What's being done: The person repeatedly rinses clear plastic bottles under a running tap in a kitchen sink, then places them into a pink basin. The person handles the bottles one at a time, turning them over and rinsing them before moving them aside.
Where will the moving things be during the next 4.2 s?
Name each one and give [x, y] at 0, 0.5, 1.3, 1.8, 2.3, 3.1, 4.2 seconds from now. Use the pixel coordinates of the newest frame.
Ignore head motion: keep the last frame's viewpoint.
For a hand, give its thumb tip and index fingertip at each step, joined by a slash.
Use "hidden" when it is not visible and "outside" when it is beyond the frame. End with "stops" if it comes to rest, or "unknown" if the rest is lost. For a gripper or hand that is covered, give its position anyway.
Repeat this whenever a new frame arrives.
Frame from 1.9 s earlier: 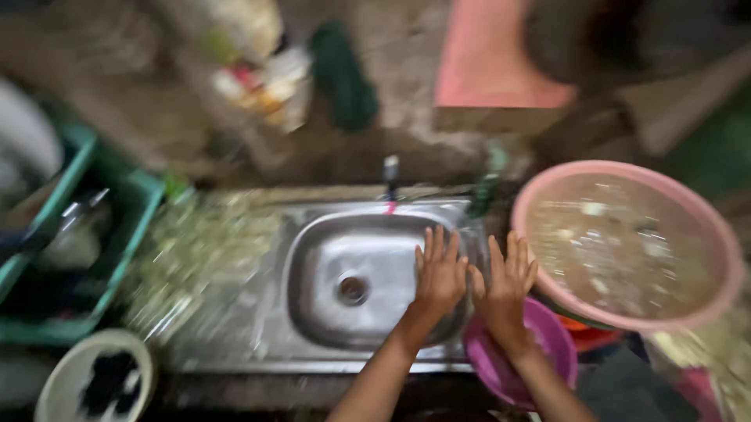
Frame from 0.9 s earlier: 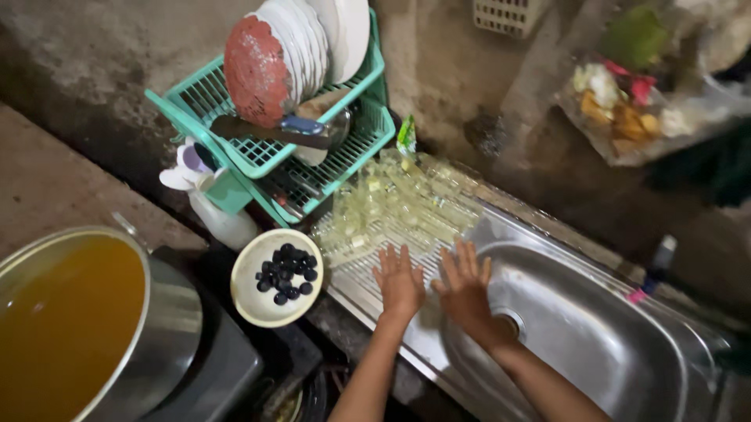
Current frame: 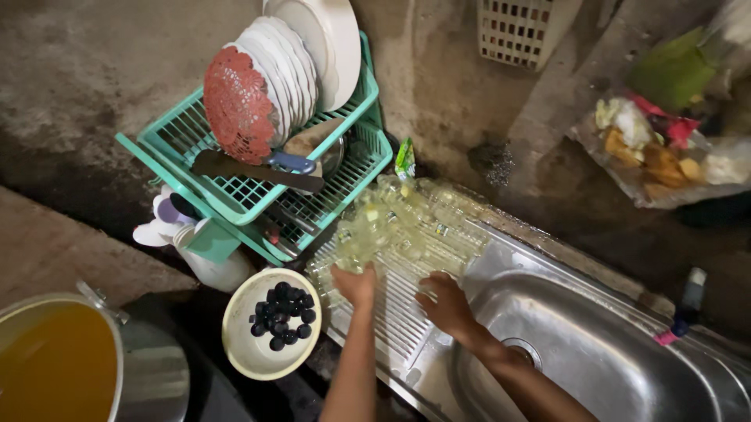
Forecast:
clear plastic bottle: [356, 249] [485, 312] [600, 360] [614, 352] [649, 359] [647, 403] [625, 418]
black tap handle: [690, 319] [690, 319] [690, 319] [721, 354] [730, 364] stops
left hand: [370, 263]/[331, 264] [495, 340]/[486, 329] [623, 378]/[611, 362] [635, 351]/[630, 356] [634, 346]/[632, 360] [654, 388]/[647, 382] [644, 415]/[636, 388]
right hand: [418, 295]/[422, 284] [508, 325]/[504, 317] [701, 394]/[710, 382] [737, 371]/[739, 362] [722, 398]/[745, 375] [669, 419]/[679, 403] [646, 380]/[644, 366]

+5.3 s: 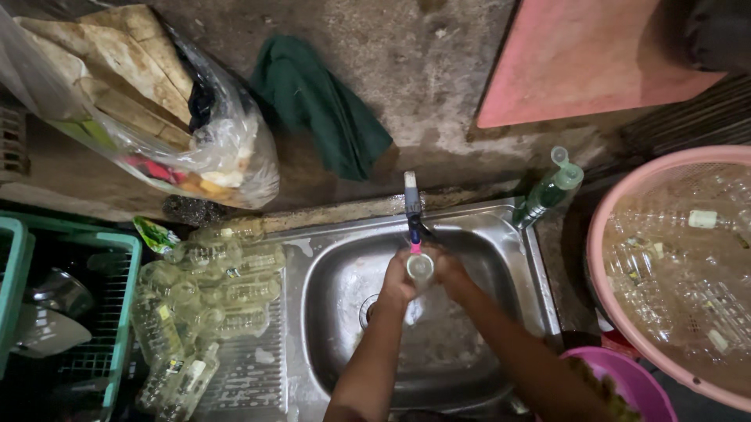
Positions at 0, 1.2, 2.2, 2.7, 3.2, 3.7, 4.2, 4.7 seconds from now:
clear plastic bottle: [420, 270] [423, 294] [417, 295] [403, 293] [400, 280] [376, 315] [382, 289] [368, 323]
black tap handle: [421, 229] [421, 229] [429, 215] [421, 217] stops
left hand: [412, 246]/[425, 245] [432, 310]/[420, 278] [420, 317]/[412, 280] [376, 304]/[385, 284] [392, 315]/[357, 275] [335, 307]/[375, 303] [357, 319]/[324, 271] [315, 318]/[355, 300]
right hand: [430, 250]/[422, 247] [420, 279]/[420, 256] [437, 224]/[447, 225] [411, 271]/[405, 260] [444, 261]/[431, 260] [411, 292]/[411, 263] [441, 267]/[429, 262] [423, 295]/[428, 269]

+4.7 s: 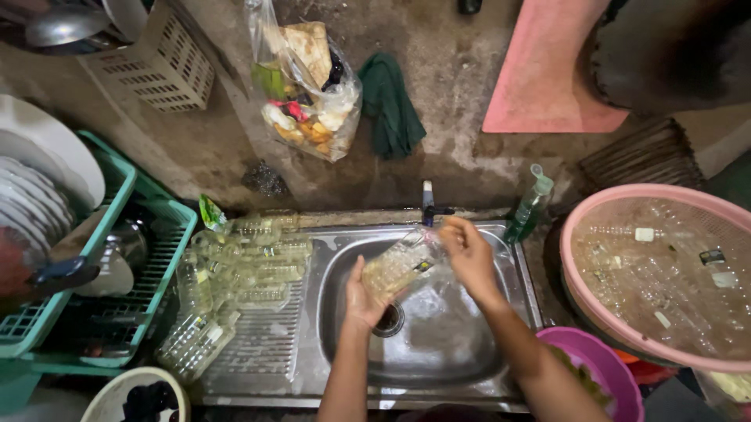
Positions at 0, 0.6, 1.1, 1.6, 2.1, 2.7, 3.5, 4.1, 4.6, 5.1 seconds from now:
clear plastic bottle: [399, 264] [412, 272] [412, 268] [397, 255] [403, 249] [402, 255] [438, 268] [427, 262] [421, 293] [427, 284]
left hand: [359, 259]/[387, 259] [369, 267]/[366, 260] [369, 266]/[385, 265] [371, 249]/[354, 231] [369, 248]/[393, 251] [405, 248]/[375, 222] [444, 272]/[432, 247] [400, 263]/[408, 270] [417, 304]/[420, 298] [435, 306]/[421, 289]
right hand: [444, 235]/[449, 220] [461, 256]/[451, 257] [455, 238]/[453, 234] [442, 247]/[433, 257] [442, 219]/[443, 206] [432, 270]/[424, 267] [450, 231]/[451, 221] [461, 242]/[466, 231] [424, 268]/[431, 257] [434, 250]/[438, 242]

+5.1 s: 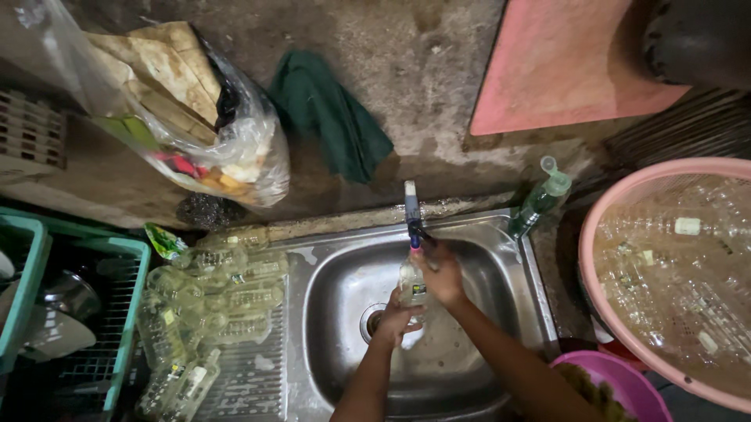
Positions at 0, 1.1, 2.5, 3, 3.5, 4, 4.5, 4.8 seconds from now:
clear plastic bottle: [412, 290] [389, 288] [372, 299] [375, 295] [389, 304] [523, 282] [671, 328] [672, 328]
left hand: [424, 310]/[408, 287] [367, 330]/[349, 285] [369, 336]/[326, 291] [388, 333]/[343, 291] [400, 331]/[363, 289] [479, 270]/[475, 249] [626, 328]/[619, 283] [638, 334]/[639, 282]
right hand: [416, 255]/[420, 243] [442, 246]/[438, 239] [421, 281]/[405, 281] [412, 293]/[398, 292] [418, 301]/[409, 302] [578, 299]/[571, 290] [723, 352]/[738, 352] [717, 359]/[737, 352]

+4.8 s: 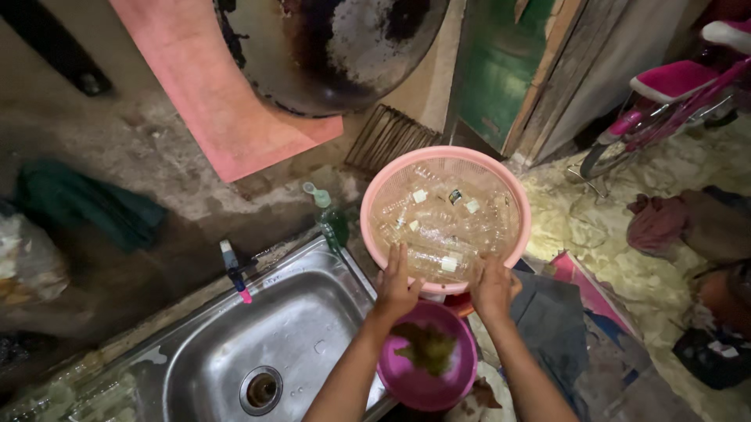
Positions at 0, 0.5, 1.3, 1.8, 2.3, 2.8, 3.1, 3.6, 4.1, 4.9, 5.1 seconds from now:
clear plastic bottle: outside outside outside outside outside outside [224, 413] [278, 349] [282, 338] [304, 349] [307, 343]
black tap handle: [245, 268] [245, 268] [245, 268] [245, 268] [245, 268] [245, 268] [245, 268] [245, 280] [237, 291] stops
left hand: [421, 279]/[401, 244] [420, 282]/[399, 242] [296, 343]/[277, 331] outside outside outside [188, 415]/[199, 411] [245, 355]/[260, 353] [253, 328]/[266, 329] [267, 320]/[272, 316] [265, 323]/[272, 315]
right hand: [475, 268]/[482, 257] [477, 277]/[476, 266] [320, 308]/[316, 303] [183, 418]/[178, 421] [153, 420]/[158, 419] [194, 396]/[194, 388] [222, 319]/[215, 309] [253, 299]/[240, 279] [264, 334]/[268, 309] [280, 364]/[293, 320] [278, 358]/[291, 320]

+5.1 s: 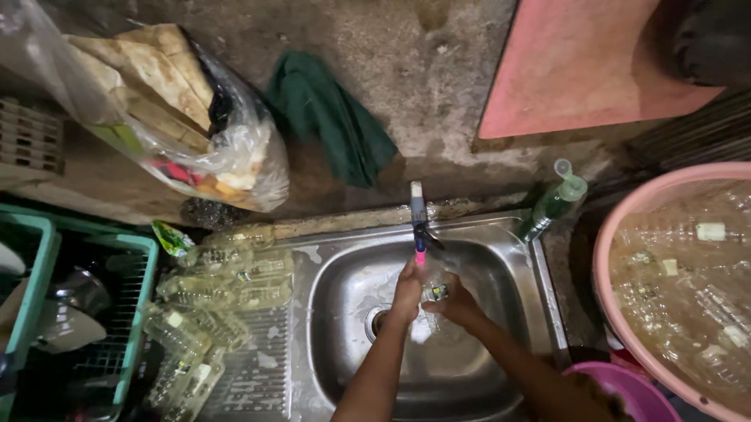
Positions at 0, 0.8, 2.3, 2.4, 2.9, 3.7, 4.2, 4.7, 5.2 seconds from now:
clear plastic bottle: [432, 287] [427, 281] [425, 291] [424, 295] [423, 298] [421, 294] [419, 312] [406, 275] [386, 295]
black tap handle: [431, 238] [431, 238] [431, 238] [431, 238] [431, 238] [435, 222] [425, 228] stops
left hand: [420, 262]/[426, 256] [417, 271]/[410, 256] [424, 300]/[417, 275] [425, 302]/[416, 270] [429, 301]/[417, 265] [426, 299]/[414, 265] [410, 326]/[407, 280] [387, 349]/[353, 297] [327, 324]/[374, 315]
right hand: [423, 306]/[443, 272] [420, 304]/[427, 282] [426, 291]/[436, 274] [423, 289]/[431, 271] [426, 288]/[433, 268] [450, 224]/[452, 219] [406, 301]/[403, 280] [436, 279]/[426, 287] [402, 326]/[401, 295]

